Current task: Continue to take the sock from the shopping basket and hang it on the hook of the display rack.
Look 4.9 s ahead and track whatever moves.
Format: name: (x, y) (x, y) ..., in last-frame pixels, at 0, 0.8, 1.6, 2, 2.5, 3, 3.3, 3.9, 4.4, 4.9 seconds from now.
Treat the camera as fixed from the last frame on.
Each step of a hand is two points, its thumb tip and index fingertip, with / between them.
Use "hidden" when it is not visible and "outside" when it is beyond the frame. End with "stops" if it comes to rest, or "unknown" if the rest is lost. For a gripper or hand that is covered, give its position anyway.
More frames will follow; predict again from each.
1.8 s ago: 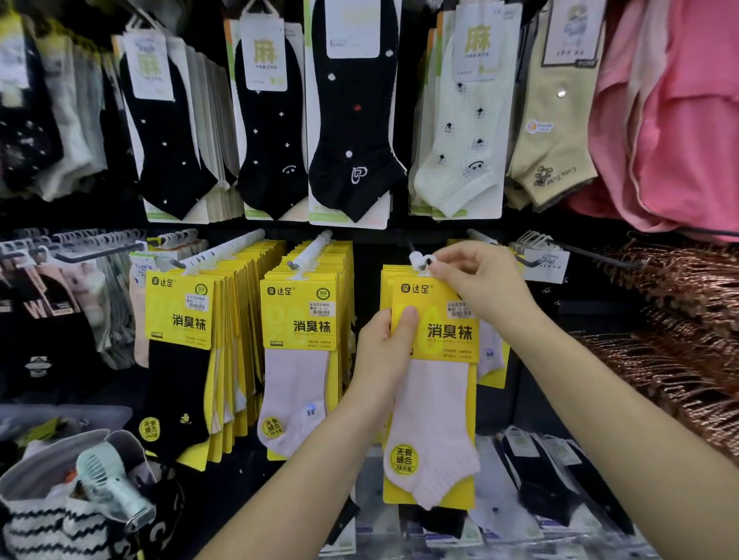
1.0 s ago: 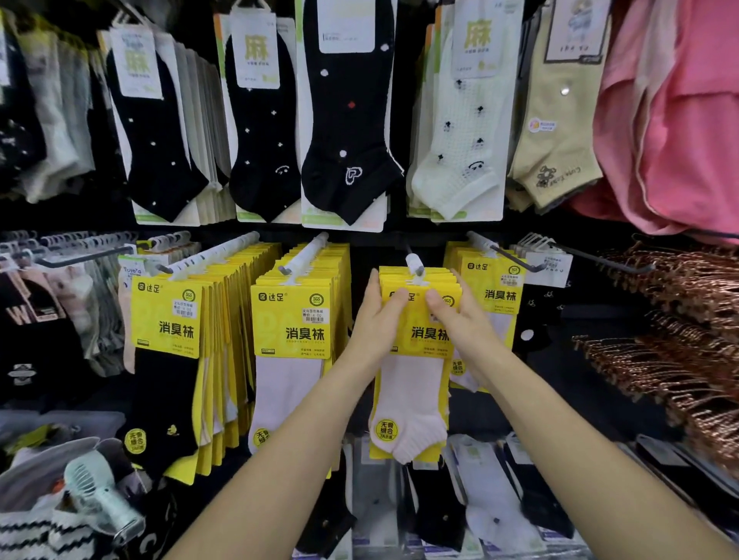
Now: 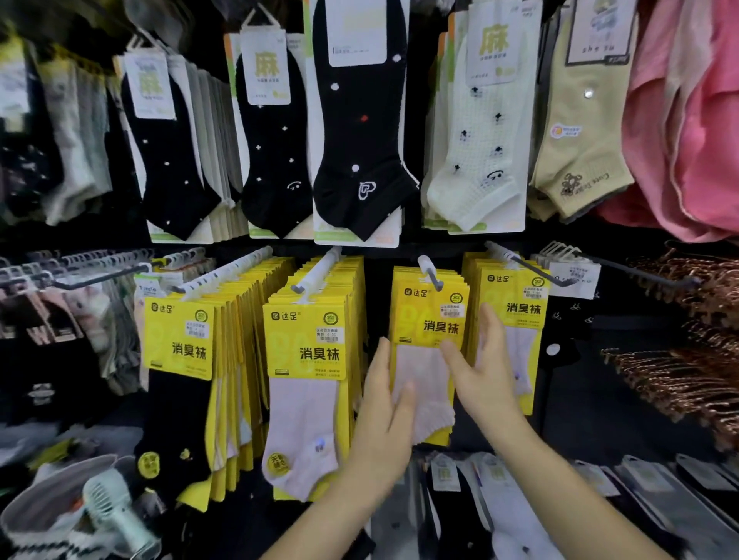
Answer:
white butterfly socks on yellow card: hidden hidden outside outside outside outside outside outside outside (433, 537)
left hand: (411, 372)/(385, 332) (277, 317)/(303, 311) outside outside outside outside outside outside outside (423, 422)/(404, 394)
right hand: (441, 339)/(476, 299) (300, 343)/(333, 298) outside outside outside outside outside outside outside (427, 412)/(455, 408)

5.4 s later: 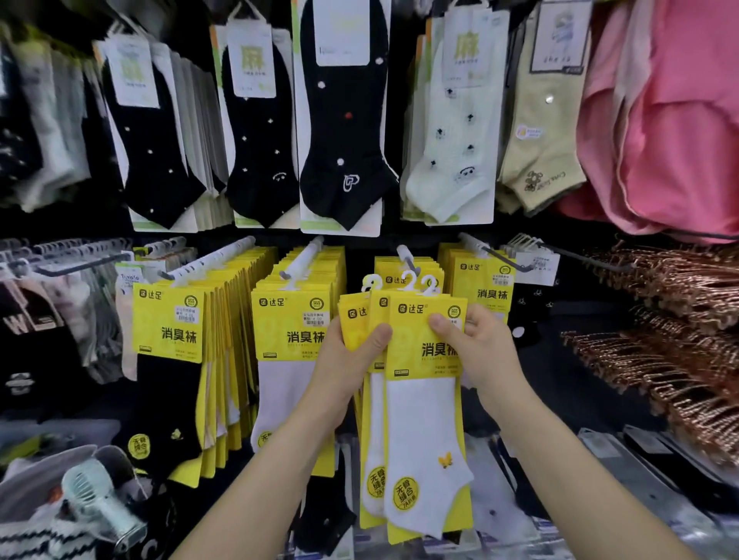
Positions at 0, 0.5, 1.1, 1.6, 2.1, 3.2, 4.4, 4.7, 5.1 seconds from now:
white butterfly socks on yellow card: (425, 413) (456, 370) (457, 352) (456, 374) (425, 283) hidden hidden hidden hidden
white butterfly socks on yellow card: (374, 410) (371, 407) (383, 419) (395, 412) (406, 415) (415, 350) hidden hidden hidden
bluish white socks on yellow card: hidden hidden hidden hidden hidden (363, 422) (417, 356) (425, 366) (425, 366)
lilac socks on yellow card: hidden hidden hidden hidden hidden hidden (352, 431) (373, 420) (420, 413)
left hand: (388, 329)/(375, 312) (370, 331)/(356, 322) (382, 343)/(366, 324) (387, 330)/(374, 319) (392, 329)/(379, 317) (350, 331)/(347, 322) (327, 333)/(336, 336) (353, 328)/(363, 329) (340, 332)/(352, 346)
right hand: (428, 316)/(437, 311) (461, 279)/(455, 283) (450, 271)/(453, 279) (417, 280)/(429, 289) (422, 317)/(432, 313) (435, 285)/(448, 279) (424, 287)/(432, 283) (395, 317)/(419, 320) (435, 316)/(439, 324)

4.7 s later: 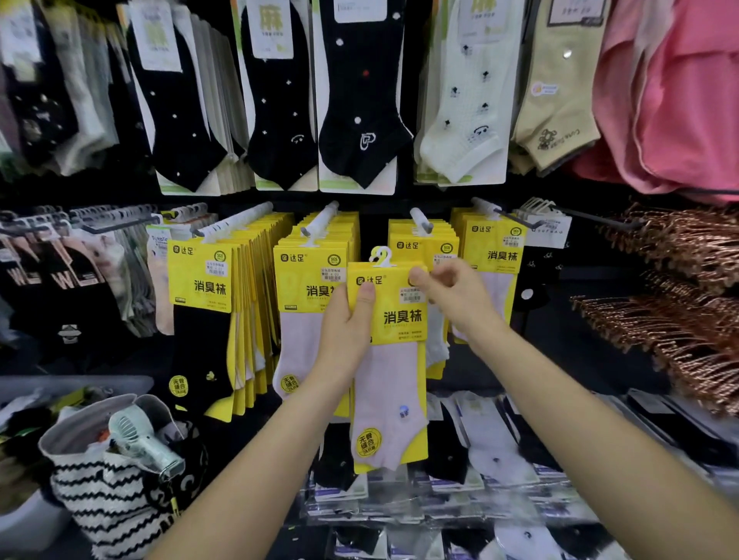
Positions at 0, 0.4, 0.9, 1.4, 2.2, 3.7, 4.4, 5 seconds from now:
lilac socks on yellow card: (388, 364) (430, 360) (427, 318) (425, 262) hidden hidden hidden hidden
plain grey socks on yellow card: hidden (378, 369) (360, 369) (398, 373) (427, 320) hidden hidden hidden
plain white socks on yellow card: hidden hidden hidden hidden (354, 370) (436, 328) (415, 376) (415, 376)
left hand: (370, 281)/(379, 282) (358, 284)/(369, 298) (329, 287)/(340, 302) (378, 289)/(381, 291) (329, 298)/(338, 306) (420, 269)/(426, 268) (402, 338)/(380, 309) outside
right hand: (409, 271)/(431, 276) (447, 273)/(450, 280) (438, 243)/(446, 236) (416, 282)/(425, 281) (438, 240)/(450, 236) (443, 221)/(445, 220) (454, 277)/(451, 272) outside/(402, 556)

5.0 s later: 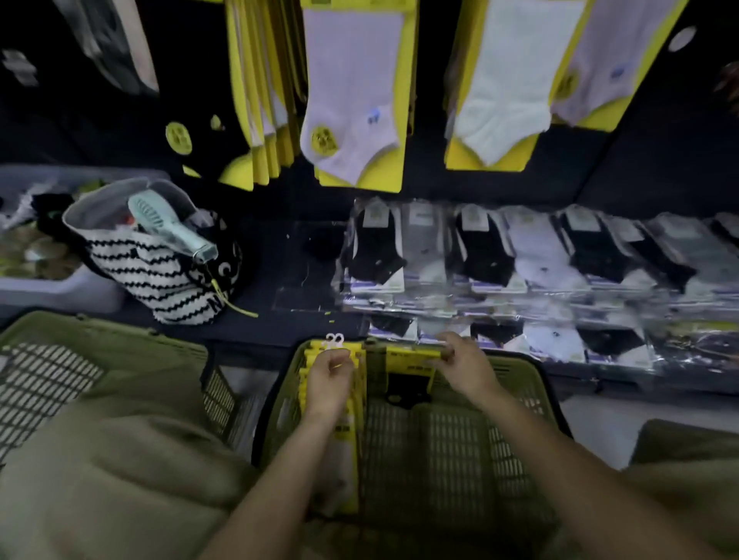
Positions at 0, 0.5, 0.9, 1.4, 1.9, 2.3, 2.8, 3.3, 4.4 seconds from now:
black socks on yellow card: (410, 375) (404, 392) (338, 450) (336, 458) (400, 438) (413, 440) (432, 376) (463, 291) (577, 48)
cream socks on yellow card: hidden hidden hidden hidden hidden hidden hidden (396, 341) (452, 78)
left hand: (341, 366)/(344, 360) (312, 410)/(312, 397) (300, 407)/(310, 408) (333, 418)/(320, 403) (383, 437)/(374, 410) (402, 436)/(393, 413) (429, 345)/(416, 322) (459, 242)/(447, 221) outside
right hand: (429, 360)/(432, 339) (420, 371)/(420, 365) (350, 409)/(354, 396) (333, 425)/(348, 404) (405, 441)/(414, 411) (413, 442)/(424, 426) (440, 342)/(462, 331) (507, 218)/(519, 200) outside

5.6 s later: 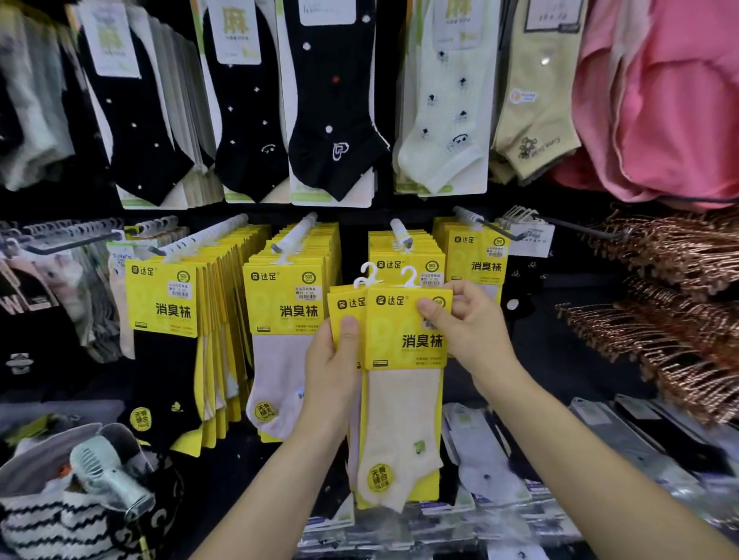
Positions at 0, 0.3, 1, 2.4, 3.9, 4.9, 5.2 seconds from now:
cream socks on yellow card: (403, 395) (416, 353) (420, 348) hidden hidden hidden hidden
lilac socks on yellow card: (350, 387) (334, 373) (365, 384) (404, 339) hidden hidden hidden
black socks on yellow card with tilted sticker: hidden hidden hidden (340, 379) (411, 397) stops
left hand: (345, 312)/(359, 311) (295, 305)/(310, 309) (345, 306)/(354, 310) (312, 313)/(324, 326) (313, 555)/(317, 542) outside outside
right hand: (420, 297)/(433, 288) (434, 262)/(437, 258) (407, 285)/(420, 282) (430, 237)/(424, 249) (364, 535)/(376, 519) outside outside

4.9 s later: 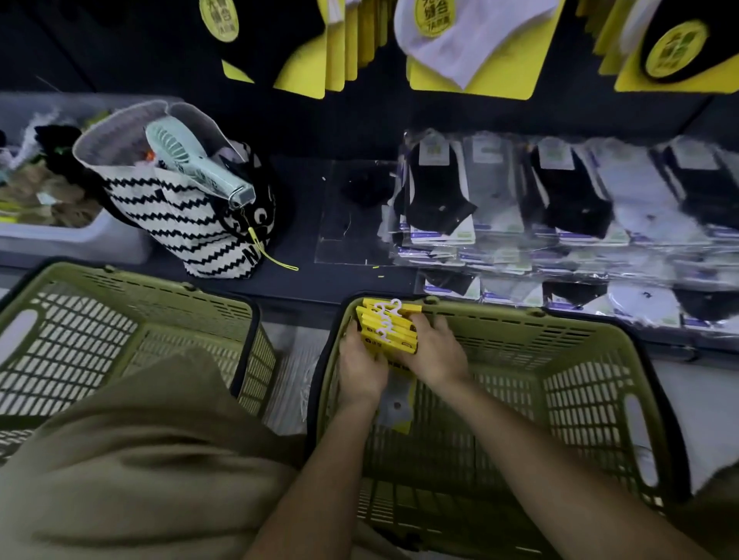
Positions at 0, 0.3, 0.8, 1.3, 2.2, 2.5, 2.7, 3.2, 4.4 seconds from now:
grey socks with red motif on yellow card: (393, 381) (409, 382) (462, 391) (547, 394) outside outside outside outside hidden
cream socks with green motif on yellow card: hidden hidden hidden (483, 387) outside outside outside outside outside
left hand: (376, 352)/(361, 320) (406, 368)/(369, 329) (444, 383)/(427, 352) (521, 336)/(511, 313) outside unknown
right hand: (392, 351)/(409, 316) (418, 363)/(425, 333) (463, 391)/(472, 355) (543, 316)/(555, 316) outside unknown

